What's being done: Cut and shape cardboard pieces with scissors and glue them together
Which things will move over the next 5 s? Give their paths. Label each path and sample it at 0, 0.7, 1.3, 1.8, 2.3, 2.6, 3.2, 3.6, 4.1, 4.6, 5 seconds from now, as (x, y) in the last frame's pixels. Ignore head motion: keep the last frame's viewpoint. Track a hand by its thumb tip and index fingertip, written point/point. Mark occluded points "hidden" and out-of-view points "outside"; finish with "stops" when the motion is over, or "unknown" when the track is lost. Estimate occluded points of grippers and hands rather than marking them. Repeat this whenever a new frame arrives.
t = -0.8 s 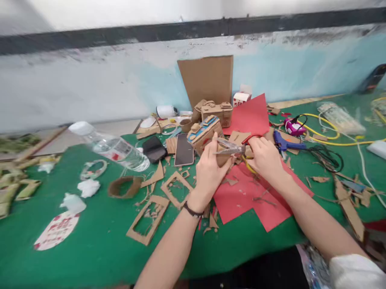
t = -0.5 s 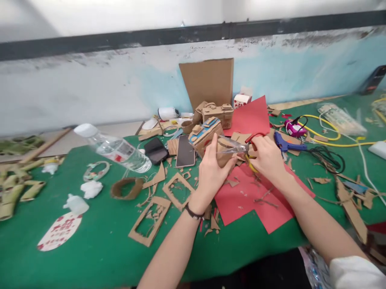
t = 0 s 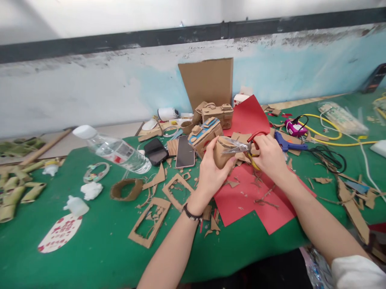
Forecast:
left hand: (233, 158)/(219, 137) (233, 158)/(218, 138) (232, 156)/(217, 137) (231, 156)/(217, 137) (232, 156)/(216, 138) (233, 156)/(216, 138) (229, 155)/(212, 137) (230, 156)/(215, 139) stops

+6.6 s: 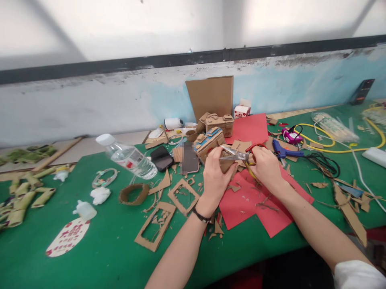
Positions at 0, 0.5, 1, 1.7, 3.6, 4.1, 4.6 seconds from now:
scissors with red and yellow handles: (246, 157) (256, 146) (253, 150) (242, 157) stops
cardboard cylinder with capped end: (226, 161) (223, 157) (226, 168) (221, 164) (225, 170) stops
left hand: (233, 162)/(223, 146) (232, 159)/(214, 139) (219, 153)/(221, 153) (210, 150)/(221, 146) (219, 152)/(222, 153) unknown
right hand: (252, 158)/(250, 158) (247, 150)/(258, 150) (240, 158)/(241, 148) (237, 166)/(241, 157) (246, 162)/(246, 162) stops

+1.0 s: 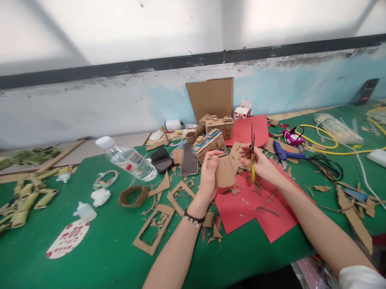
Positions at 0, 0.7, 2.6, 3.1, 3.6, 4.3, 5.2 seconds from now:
scissors with red and yellow handles: (253, 153) (242, 160) (241, 163) (240, 163) (241, 162) (242, 160) (233, 165)
cardboard cylinder with capped end: (225, 171) (219, 166) (224, 173) (225, 172) (225, 172) (214, 166) (211, 172)
left hand: (217, 155)/(221, 156) (209, 153)/(220, 148) (218, 155)/(221, 155) unknown
right hand: (240, 160)/(241, 150) (237, 168)/(240, 159) (245, 164)/(246, 164) (245, 164)/(244, 162) (245, 163)/(246, 164) (244, 170)/(246, 160) (238, 175)/(240, 167)

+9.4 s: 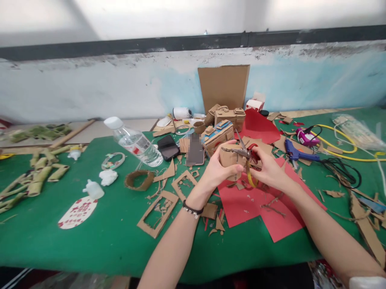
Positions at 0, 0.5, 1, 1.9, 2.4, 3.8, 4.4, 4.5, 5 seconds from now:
left hand: (245, 167)/(236, 142) (241, 161)/(229, 142) (241, 169)/(234, 147) (238, 172)/(234, 153) (241, 172)/(236, 150) (246, 165)/(234, 146) (247, 161)/(231, 144) (246, 159)/(227, 141) (251, 163)/(226, 144)
right hand: (246, 167)/(246, 158) (252, 162)/(255, 154) (254, 167)/(256, 162) (256, 167)/(254, 163) (253, 166)/(255, 165) (254, 163)/(255, 161) (253, 160)/(259, 161) (251, 161)/(258, 160) (251, 166)/(255, 163)

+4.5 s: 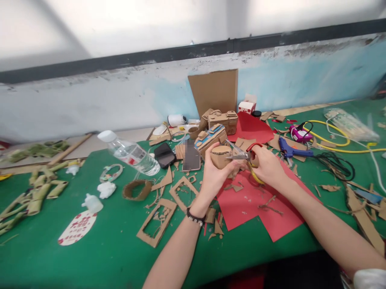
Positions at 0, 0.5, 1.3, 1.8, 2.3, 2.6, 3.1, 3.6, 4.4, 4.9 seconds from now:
cardboard cylinder with capped end: (221, 158) (221, 160) (222, 161) (227, 168) (227, 173) (226, 173) (224, 172) (225, 172) (228, 167) (229, 159)
left hand: (238, 161)/(220, 145) (243, 164)/(218, 148) (239, 163)/(220, 148) (239, 167)/(226, 150) (239, 170)/(231, 156) (235, 166)/(231, 158) (233, 165)/(229, 156) (221, 151)/(228, 155) (237, 161)/(226, 149) (242, 165)/(223, 143)
right hand: (245, 161)/(252, 160) (245, 167)/(249, 164) (247, 167)/(247, 164) (243, 166)/(249, 162) (244, 167)/(247, 164) (245, 165)/(249, 164) (245, 166)/(249, 163) (249, 164)/(250, 162) (240, 169)/(239, 154) (247, 159)/(250, 148)

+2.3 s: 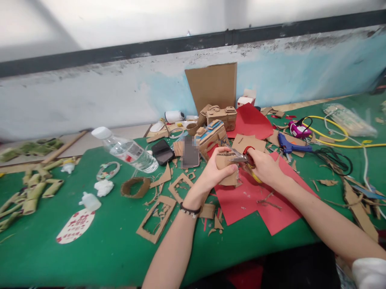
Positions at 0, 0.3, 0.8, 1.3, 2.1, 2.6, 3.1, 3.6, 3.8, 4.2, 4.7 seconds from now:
scissors with red and yellow handles: (244, 159) (244, 158) (244, 158) (246, 157) (251, 151) (253, 149) (250, 153) (254, 145) (251, 149) (247, 156) (243, 163)
cardboard cylinder with capped end: (227, 169) (225, 170) (224, 168) (224, 169) (227, 163) (228, 156) (227, 154) (220, 154) (221, 155) (222, 155) (219, 158)
left hand: (239, 166)/(230, 153) (235, 162)/(230, 154) (233, 161)/(228, 152) (220, 147)/(227, 152) (237, 157)/(225, 145) (241, 161)/(222, 139) (240, 158)/(221, 139) (212, 144)/(225, 144) (209, 143)/(218, 140) (210, 147)/(218, 139) (206, 142)/(210, 134)
right hand: (243, 163)/(247, 160) (244, 161)/(248, 160) (245, 163)/(248, 159) (248, 160)/(249, 158) (239, 165)/(238, 151) (247, 155)/(249, 144) (248, 159)/(253, 148) (249, 153)/(255, 144) (245, 159)/(251, 146) (250, 162)/(248, 150) (249, 163)/(248, 155)

